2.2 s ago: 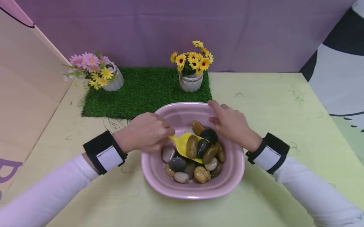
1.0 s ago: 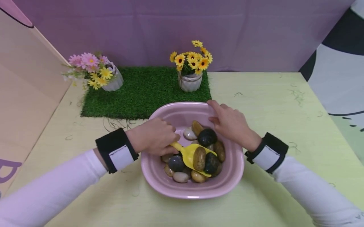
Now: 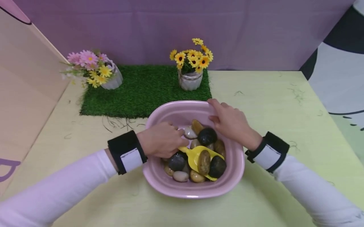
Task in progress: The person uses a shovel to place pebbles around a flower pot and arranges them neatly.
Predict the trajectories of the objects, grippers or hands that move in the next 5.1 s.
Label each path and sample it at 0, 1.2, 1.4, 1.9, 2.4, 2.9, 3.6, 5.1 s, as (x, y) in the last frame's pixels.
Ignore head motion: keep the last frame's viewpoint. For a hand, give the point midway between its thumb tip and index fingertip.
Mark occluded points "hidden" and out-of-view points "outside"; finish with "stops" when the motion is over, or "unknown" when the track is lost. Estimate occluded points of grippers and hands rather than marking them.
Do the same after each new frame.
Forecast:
yellow toy shovel: (191, 154) (182, 143) (181, 142) (174, 133) (171, 123) (160, 106) (142, 94) (103, 97)
brown oval pebble: (204, 162) (192, 148) (191, 147) (184, 137) (182, 125) (172, 107) (153, 92) (111, 91)
dark rounded pebble: (217, 166) (213, 154) (211, 152) (205, 141) (203, 128) (191, 106) (170, 87) (126, 84)
left hand: (182, 147) (170, 142) (168, 140) (162, 132) (159, 122) (146, 109) (130, 99) (95, 104)

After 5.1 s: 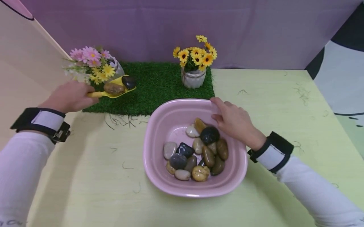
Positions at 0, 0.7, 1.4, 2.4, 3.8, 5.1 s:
yellow toy shovel: (105, 94) (95, 99) (84, 100) (83, 102) (86, 99) hidden
brown oval pebble: (114, 88) (103, 95) (92, 95) (93, 98) (96, 95) (105, 99)
dark rounded pebble: (129, 82) (117, 88) (106, 88) stops
left hand: (97, 101) (90, 104) (76, 105) (79, 107) (78, 108) unknown

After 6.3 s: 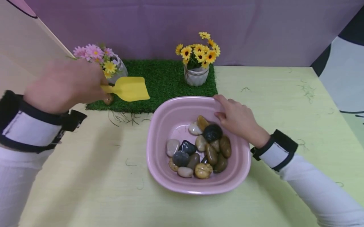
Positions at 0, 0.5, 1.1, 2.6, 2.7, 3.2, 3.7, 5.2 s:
yellow toy shovel: (121, 89) (143, 97) (160, 121) (179, 142) (182, 144) (186, 142) (188, 140) (185, 144)
black angular pebble: (188, 148) (188, 148) (188, 148) (195, 147) (196, 147) (197, 145) (197, 145) (197, 150)
pale beige pebble: (201, 143) (201, 143) (201, 143) (201, 143) (201, 143) (203, 136) (205, 135) (209, 143)
left hand: (104, 99) (121, 101) (141, 118) (164, 147) (168, 151) (173, 153) (175, 146) (173, 145)

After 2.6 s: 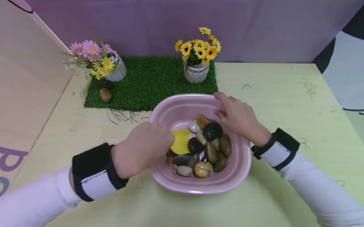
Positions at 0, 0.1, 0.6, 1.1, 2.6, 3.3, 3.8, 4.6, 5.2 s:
yellow toy shovel: (178, 141) (181, 143) (185, 141) (187, 139) (185, 143) (190, 150) (189, 144) (193, 142) (190, 136)
black angular pebble: (195, 146) (196, 145) (197, 144) (197, 144) (197, 149) (203, 156) (201, 151) (207, 145) (203, 140)
pale beige pebble: (201, 137) (201, 137) (202, 135) (204, 134) (209, 142) (217, 149) (217, 147) (224, 140) (221, 135)
left hand: (163, 146) (166, 151) (172, 152) (174, 145) (172, 144) (176, 148) (175, 145) (179, 144) (174, 139)

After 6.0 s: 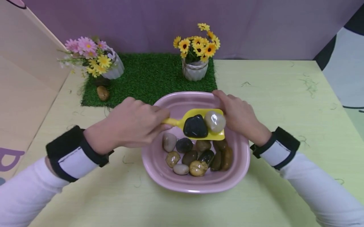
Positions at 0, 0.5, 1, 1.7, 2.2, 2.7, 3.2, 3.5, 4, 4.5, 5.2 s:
yellow toy shovel: (181, 124) (172, 113) (158, 99) (139, 85) (117, 78) (99, 80) (100, 86) (102, 91) (106, 95) (107, 97) (110, 99)
black angular pebble: (195, 126) (185, 114) (171, 97) (152, 82) (127, 74) (109, 75) (109, 82) (111, 86) (114, 90) stops
pale beige pebble: (215, 122) (204, 107) (188, 90) (166, 72) (139, 63) (120, 64) (119, 73) (120, 77) (122, 82) stops
left hand: (164, 126) (154, 116) (141, 102) (125, 91) (108, 82) (89, 85) (93, 88) (94, 95) (98, 98) (101, 102) (105, 103)

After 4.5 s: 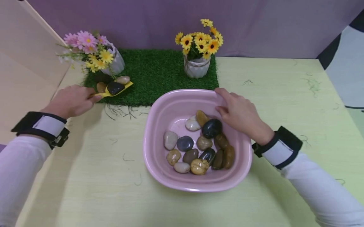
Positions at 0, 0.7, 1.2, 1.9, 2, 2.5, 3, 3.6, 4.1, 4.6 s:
yellow toy shovel: (107, 94) (110, 95) (111, 95) (113, 92) (113, 92) (113, 93) (114, 95) (114, 95) (111, 85) (122, 84)
pale beige pebble: (123, 80) (124, 80) (119, 78) (115, 76) (113, 76) (114, 79) stops
left hand: (101, 98) (105, 100) (106, 97) (109, 103) (111, 103) (111, 102) (110, 103) (110, 103) (107, 92) (117, 93)

